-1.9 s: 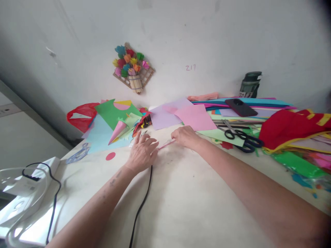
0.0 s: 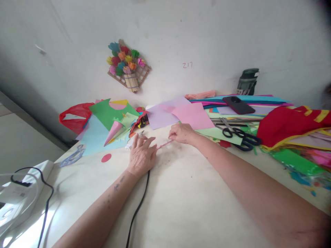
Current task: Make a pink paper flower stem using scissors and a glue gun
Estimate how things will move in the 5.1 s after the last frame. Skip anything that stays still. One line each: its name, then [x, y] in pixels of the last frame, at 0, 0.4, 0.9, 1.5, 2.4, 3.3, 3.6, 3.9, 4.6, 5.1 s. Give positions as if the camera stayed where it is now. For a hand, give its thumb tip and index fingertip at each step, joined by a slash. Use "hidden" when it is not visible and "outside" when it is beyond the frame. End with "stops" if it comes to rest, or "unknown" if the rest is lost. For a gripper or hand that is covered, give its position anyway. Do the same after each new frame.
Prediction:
rolled pink paper stem: [164, 145] [164, 144] [165, 143] [165, 143] [165, 144] [165, 144] [169, 141] [170, 140] [173, 139] [175, 138]
left hand: [156, 150]/[159, 149] [158, 145]/[158, 145] [161, 145]/[159, 146] [158, 144]/[158, 142] [160, 145]/[157, 137] [158, 135]/[157, 130] [169, 140]/[165, 130] [170, 139]/[166, 131] [170, 137]/[166, 128] [172, 137]/[166, 127]
right hand: [170, 137]/[170, 137] [169, 135]/[166, 135] [170, 135]/[172, 139] [171, 135]/[173, 135] [172, 137]/[175, 137] [173, 137]/[174, 137] [173, 138]/[175, 137] [173, 137]/[175, 137] [174, 136]/[177, 135] [178, 135]/[179, 134]

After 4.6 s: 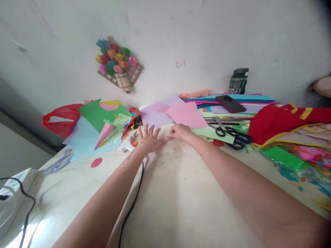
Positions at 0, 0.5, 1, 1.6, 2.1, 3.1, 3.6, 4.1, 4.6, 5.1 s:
rolled pink paper stem: [167, 140] [169, 139] [172, 137] [175, 135] [176, 135] [179, 133] [176, 135] [173, 141] [160, 146] [158, 147]
left hand: [164, 138]/[159, 129] [166, 138]/[160, 127] [169, 136]/[163, 127] [170, 135]/[166, 126] [170, 136]/[166, 127] [179, 136]/[176, 128] [170, 135]/[167, 126] [176, 145]/[172, 133] [145, 145]/[139, 140] [129, 150]/[130, 143]
right hand: [168, 136]/[171, 136] [172, 136]/[173, 135] [177, 132]/[174, 131] [181, 129]/[179, 129] [181, 130]/[183, 129] [188, 124]/[181, 124] [179, 128]/[175, 127] [175, 141]/[171, 131] [167, 149]/[163, 139] [156, 156]/[153, 147]

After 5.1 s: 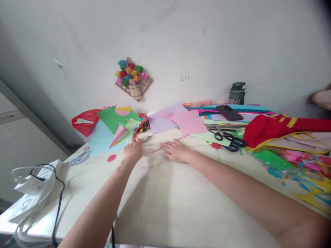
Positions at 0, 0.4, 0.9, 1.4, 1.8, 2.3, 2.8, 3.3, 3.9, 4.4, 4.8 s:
rolled pink paper stem: [164, 146] [162, 146] [162, 146] [150, 151] [150, 151] [149, 149] [163, 146] [165, 143] [181, 121] [183, 124] [179, 124]
left hand: [140, 148]/[141, 142] [147, 153]/[150, 148] [143, 154]/[146, 153] [143, 157]/[146, 156] [144, 157]/[146, 156] [142, 149]/[144, 154] [156, 152]/[154, 156] [142, 157]/[138, 164] [180, 137]/[181, 141] [183, 144]/[182, 147] [171, 139]/[171, 142]
right hand: [163, 153]/[160, 147] [162, 150]/[161, 149] [164, 149]/[157, 145] [157, 153]/[153, 152] [158, 153]/[153, 153] [158, 154]/[155, 155] [163, 140]/[158, 136] [184, 125]/[181, 129] [190, 120]/[176, 128] [178, 132]/[177, 134] [174, 135]/[175, 137]

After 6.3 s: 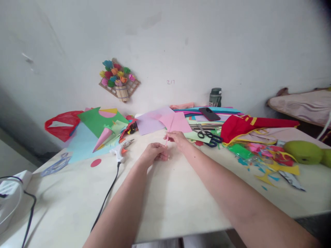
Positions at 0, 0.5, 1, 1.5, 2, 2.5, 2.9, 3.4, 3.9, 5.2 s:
rolled pink paper stem: [170, 131] [166, 136] [163, 146] [164, 152] [163, 155] [162, 157] [160, 159] [160, 159] [160, 159] [162, 149]

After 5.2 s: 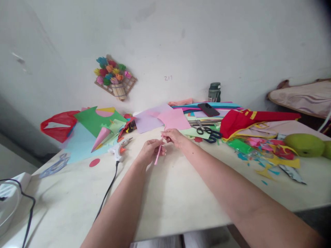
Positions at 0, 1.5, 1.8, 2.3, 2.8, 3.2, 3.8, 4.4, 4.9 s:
rolled pink paper stem: [160, 147] [160, 142] [160, 144] [158, 148] [159, 150] [160, 153] stops
thin metal rod: hidden hidden hidden hidden hidden [152, 196] [150, 200] [149, 202] [151, 204]
left hand: [162, 140]/[164, 144] [162, 141]/[160, 144] [162, 140]/[163, 144] [162, 140]/[162, 144] [164, 143]/[162, 145] stops
right hand: [160, 134]/[164, 136] [159, 136]/[161, 139] [160, 135]/[161, 139] [160, 134]/[161, 138] [163, 131]/[163, 134] [162, 131]/[162, 135] [163, 130]/[163, 134] stops

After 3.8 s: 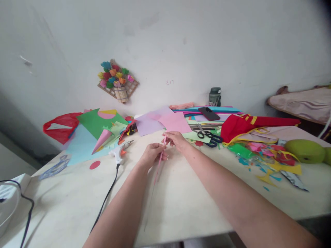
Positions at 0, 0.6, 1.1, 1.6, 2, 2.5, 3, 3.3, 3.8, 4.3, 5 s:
rolled pink paper stem: [161, 157] [162, 158] [162, 158] [160, 158] [157, 148] [155, 146] [155, 146] [158, 151] [159, 153] [153, 144] [149, 135]
left hand: [168, 146]/[166, 149] [169, 148]/[167, 152] [167, 147]/[167, 150] [166, 144]/[164, 149] [161, 142]/[162, 146] [158, 141]/[160, 144] [159, 142]/[159, 145] [161, 143]/[163, 146] [161, 145]/[164, 148] [154, 139]/[155, 140] [155, 139]/[156, 140]
right hand: [164, 134]/[164, 137] [166, 133]/[167, 136] [167, 133]/[166, 136] [166, 132]/[166, 135] [166, 132]/[167, 134] [166, 130]/[169, 138] [161, 135]/[159, 139] [160, 138]/[161, 142] [163, 135]/[164, 139] [160, 140]/[158, 145] [161, 147]/[162, 150]

